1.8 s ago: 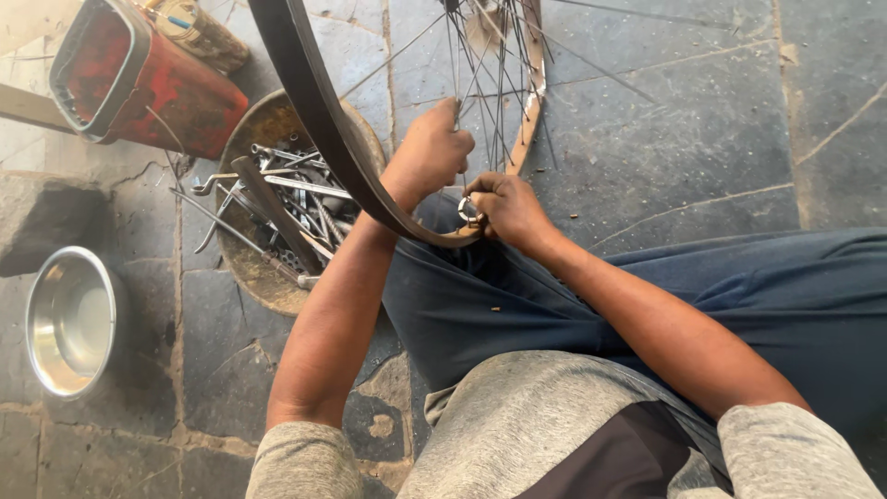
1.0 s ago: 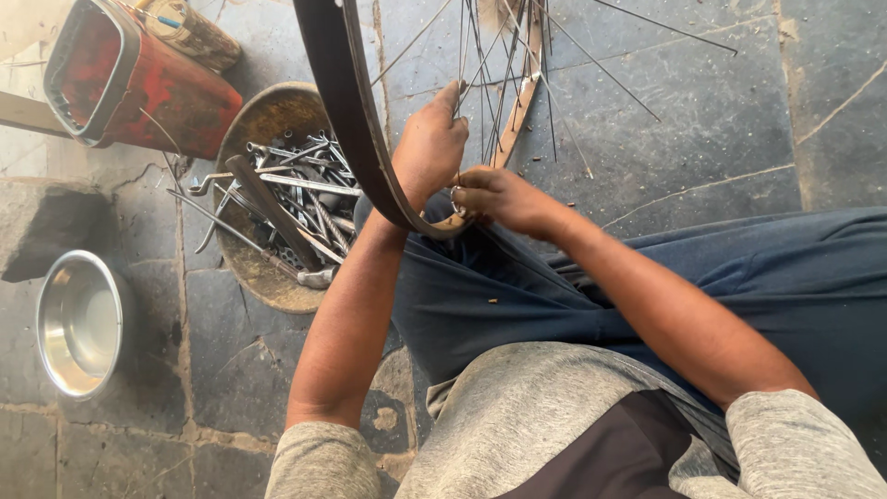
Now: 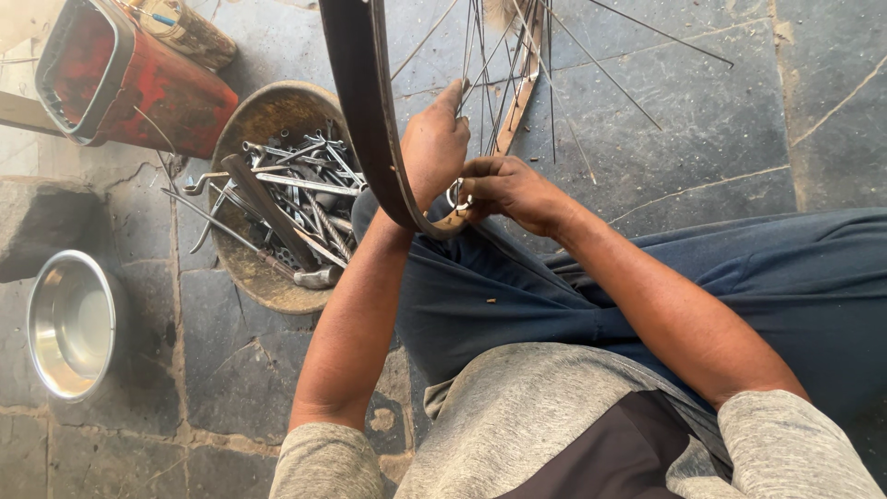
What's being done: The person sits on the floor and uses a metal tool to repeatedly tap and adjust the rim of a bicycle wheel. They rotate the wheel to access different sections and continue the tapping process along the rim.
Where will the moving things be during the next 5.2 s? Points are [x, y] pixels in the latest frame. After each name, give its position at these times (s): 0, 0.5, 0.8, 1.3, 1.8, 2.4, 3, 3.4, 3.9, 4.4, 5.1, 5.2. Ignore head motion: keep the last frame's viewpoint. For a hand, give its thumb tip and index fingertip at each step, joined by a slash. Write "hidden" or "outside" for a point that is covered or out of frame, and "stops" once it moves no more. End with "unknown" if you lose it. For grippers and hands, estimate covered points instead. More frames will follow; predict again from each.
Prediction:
bicycle wheel with loose spokes: [450, 55] [460, 56] [472, 57] [463, 64] [448, 17] outside outside outside outside outside outside outside
round metal spoke wrench: [459, 194] [460, 196] [458, 200] [462, 207] [467, 213] [506, 202] [508, 176] [519, 145] hidden hidden [537, 183] [503, 184]
left hand: [460, 117]/[458, 78] [462, 116]/[463, 79] [470, 117]/[468, 78] [476, 114]/[467, 79] [460, 130]/[471, 115] [491, 194]/[499, 192] [500, 190]/[520, 190] [510, 165]/[524, 173] [500, 140]/[522, 142] [446, 118]/[440, 73] [566, 58]/outside [479, 74]/outside
right hand: [464, 182]/[455, 180] [466, 191]/[455, 184] [459, 199]/[455, 197] [445, 196]/[458, 190] [455, 192]/[471, 192] [503, 185]/[517, 196] [504, 163]/[496, 175] [523, 134]/[504, 117] [525, 153]/[500, 113] [494, 151]/[484, 140] [530, 155]/[520, 161] [499, 160]/[491, 164]

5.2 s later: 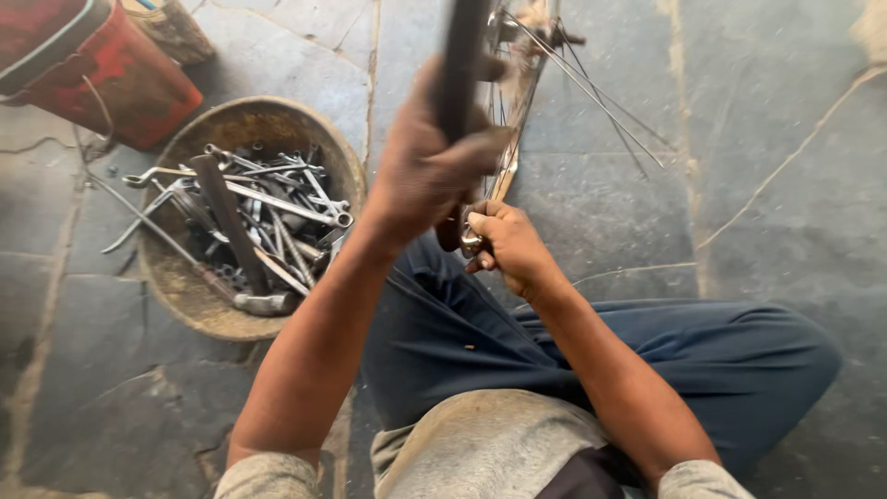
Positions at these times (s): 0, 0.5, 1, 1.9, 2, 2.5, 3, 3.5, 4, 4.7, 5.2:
bicycle wheel with loose spokes: [499, 55] [444, 80] [457, 87] [462, 110] [465, 113] [479, 106] [516, 105] [511, 94] [515, 47] [507, 36] [531, 39]
round metal spoke wrench: [473, 238] [442, 240] [451, 249] [460, 249] [489, 221] [523, 220] [481, 248] [485, 237] [478, 241] [468, 246] [472, 209]
left hand: [508, 142]/[491, 75] [419, 146]/[404, 88] [440, 153]/[421, 86] [444, 189]/[427, 117] [444, 192]/[429, 120] [439, 173]/[429, 99] [489, 176]/[487, 112] [432, 166]/[476, 95] [442, 139]/[479, 137] [443, 141]/[451, 112] [478, 172]/[484, 144]
right hand: [473, 216]/[463, 219] [438, 269]/[445, 247] [448, 276]/[455, 258] [464, 240]/[450, 247] [489, 222]/[472, 229] [519, 212]/[516, 202] [476, 240]/[460, 212] [467, 233]/[467, 216] [443, 248]/[438, 231] [465, 240]/[459, 227] [476, 206]/[470, 200]

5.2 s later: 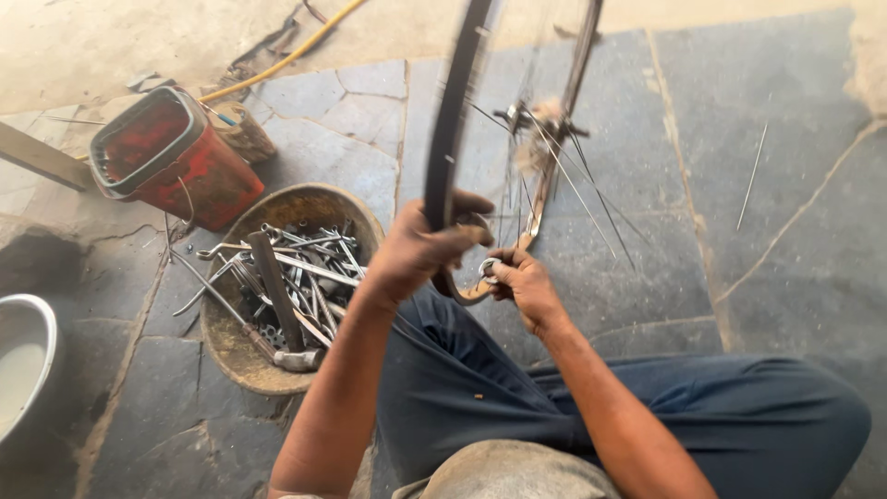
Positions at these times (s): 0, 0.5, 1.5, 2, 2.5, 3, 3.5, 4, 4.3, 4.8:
bicycle wheel with loose spokes: [527, 122] [563, 105] [587, 117] [537, 145] [506, 170] [508, 169] [511, 150] [652, 135] [666, 144] [661, 251]
round metal spoke wrench: [491, 270] [488, 272] [506, 280] [486, 280] [481, 283] [481, 281] [487, 287] [575, 322] [621, 340] hidden
left hand: [478, 234]/[486, 211] [523, 225]/[529, 205] [547, 239]/[549, 217] [527, 229]/[531, 207] [501, 229]/[508, 204] [512, 226]/[515, 202] [507, 202]/[513, 177] [782, 326]/[732, 307] [838, 339]/[808, 322] [605, 355]/[569, 354]
right hand: [493, 267]/[488, 262] [497, 265]/[486, 267] [504, 276]/[496, 275] [497, 275]/[484, 265] [495, 279]/[483, 266] [489, 282]/[482, 274] [500, 284]/[477, 271] [580, 316]/[596, 312] [608, 330]/[620, 334] [600, 343]/[594, 350]

